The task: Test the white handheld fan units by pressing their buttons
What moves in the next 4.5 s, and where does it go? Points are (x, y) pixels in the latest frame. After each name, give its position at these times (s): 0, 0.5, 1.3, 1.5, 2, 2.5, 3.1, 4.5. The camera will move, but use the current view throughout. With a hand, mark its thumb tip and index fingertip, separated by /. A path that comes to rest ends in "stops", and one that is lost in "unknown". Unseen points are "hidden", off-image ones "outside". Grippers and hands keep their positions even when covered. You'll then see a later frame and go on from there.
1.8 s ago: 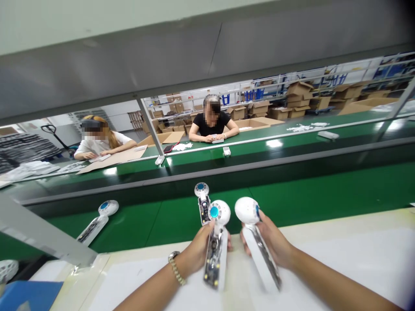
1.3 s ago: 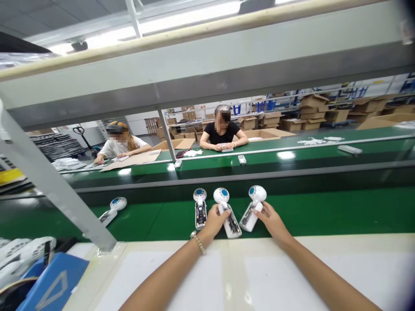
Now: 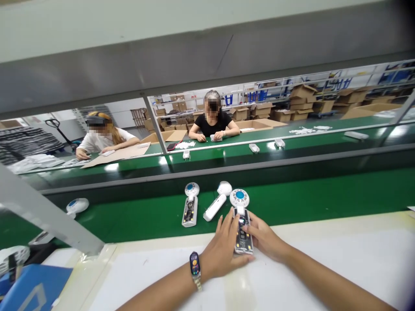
white handheld fan: (242, 222) (238, 221) (240, 222) (237, 224) (233, 234) (236, 231) (242, 197) (157, 198)
left hand: (254, 264)/(242, 216) (254, 263)/(240, 216) (253, 264)/(238, 216) (252, 267)/(234, 212) (231, 227)/(227, 207) (232, 228)/(235, 214) (231, 236)/(227, 210) (236, 256)/(252, 240)
right hand: (243, 226)/(236, 212) (241, 227)/(232, 213) (244, 232)/(234, 211) (243, 236)/(232, 215) (242, 254)/(225, 224) (242, 252)/(227, 221) (247, 217)/(248, 193) (243, 228)/(247, 253)

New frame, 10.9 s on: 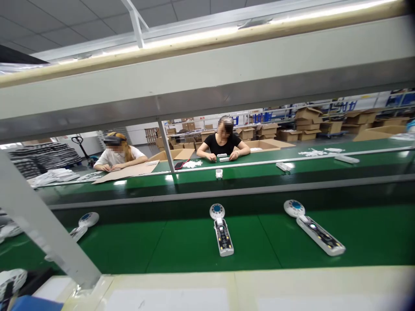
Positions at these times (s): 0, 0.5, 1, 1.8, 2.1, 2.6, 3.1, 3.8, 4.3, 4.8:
white handheld fan: (222, 230) (222, 230) (222, 230) (223, 239) (232, 248) stops
white handheld fan: (313, 227) (313, 227) (313, 227) (253, 240) (252, 242) (250, 245) stops

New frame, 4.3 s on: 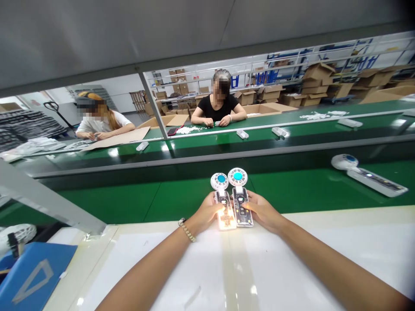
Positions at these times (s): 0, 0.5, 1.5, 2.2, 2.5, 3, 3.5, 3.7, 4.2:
white handheld fan: (223, 201) (223, 202) (223, 200) (223, 201) (223, 201) (224, 203) (224, 203) (224, 202) (211, 209)
white handheld fan: (241, 198) (243, 198) (242, 198) (241, 198) (241, 199) (243, 199) (242, 199) (242, 199) (283, 198)
left hand: (229, 209)/(226, 196) (227, 210)/(226, 196) (228, 212)/(226, 196) (226, 213)/(225, 196) (226, 213)/(226, 196) (228, 213)/(226, 196) (227, 215)/(226, 197) (229, 209)/(227, 196) (212, 186)/(216, 192)
right hand: (241, 204)/(236, 193) (242, 206)/(236, 191) (242, 205)/(237, 192) (242, 210)/(237, 193) (242, 210)/(237, 192) (243, 210)/(238, 191) (243, 210)/(238, 191) (243, 203)/(238, 192) (291, 171)/(272, 188)

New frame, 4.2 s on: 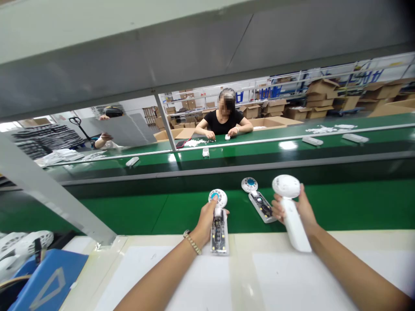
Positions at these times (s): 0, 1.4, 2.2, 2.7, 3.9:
white handheld fan: (219, 222) outside stops
white handheld fan: (292, 213) (255, 198) stops
white handheld fan: (259, 200) (223, 201) (248, 225) (244, 229) (243, 227)
left hand: (219, 197)/(223, 204) (233, 218)/(228, 214) (241, 223)/(237, 201) (237, 220)/(238, 201) (237, 220)/(237, 200)
right hand: (299, 184)/(280, 201) (254, 223)/(250, 230) (245, 226)/(240, 212) (244, 234)/(236, 218) (243, 234)/(235, 215)

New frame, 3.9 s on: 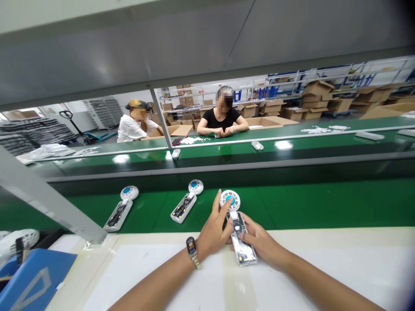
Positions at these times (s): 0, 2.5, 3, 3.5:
white handheld fan: (187, 201) (140, 212) (78, 299) (69, 305)
white handheld fan: (238, 227) hidden hidden (184, 270)
left hand: (232, 221)/(232, 200) (149, 214)/(142, 214) (100, 299)/(87, 301) (101, 295)/(86, 279)

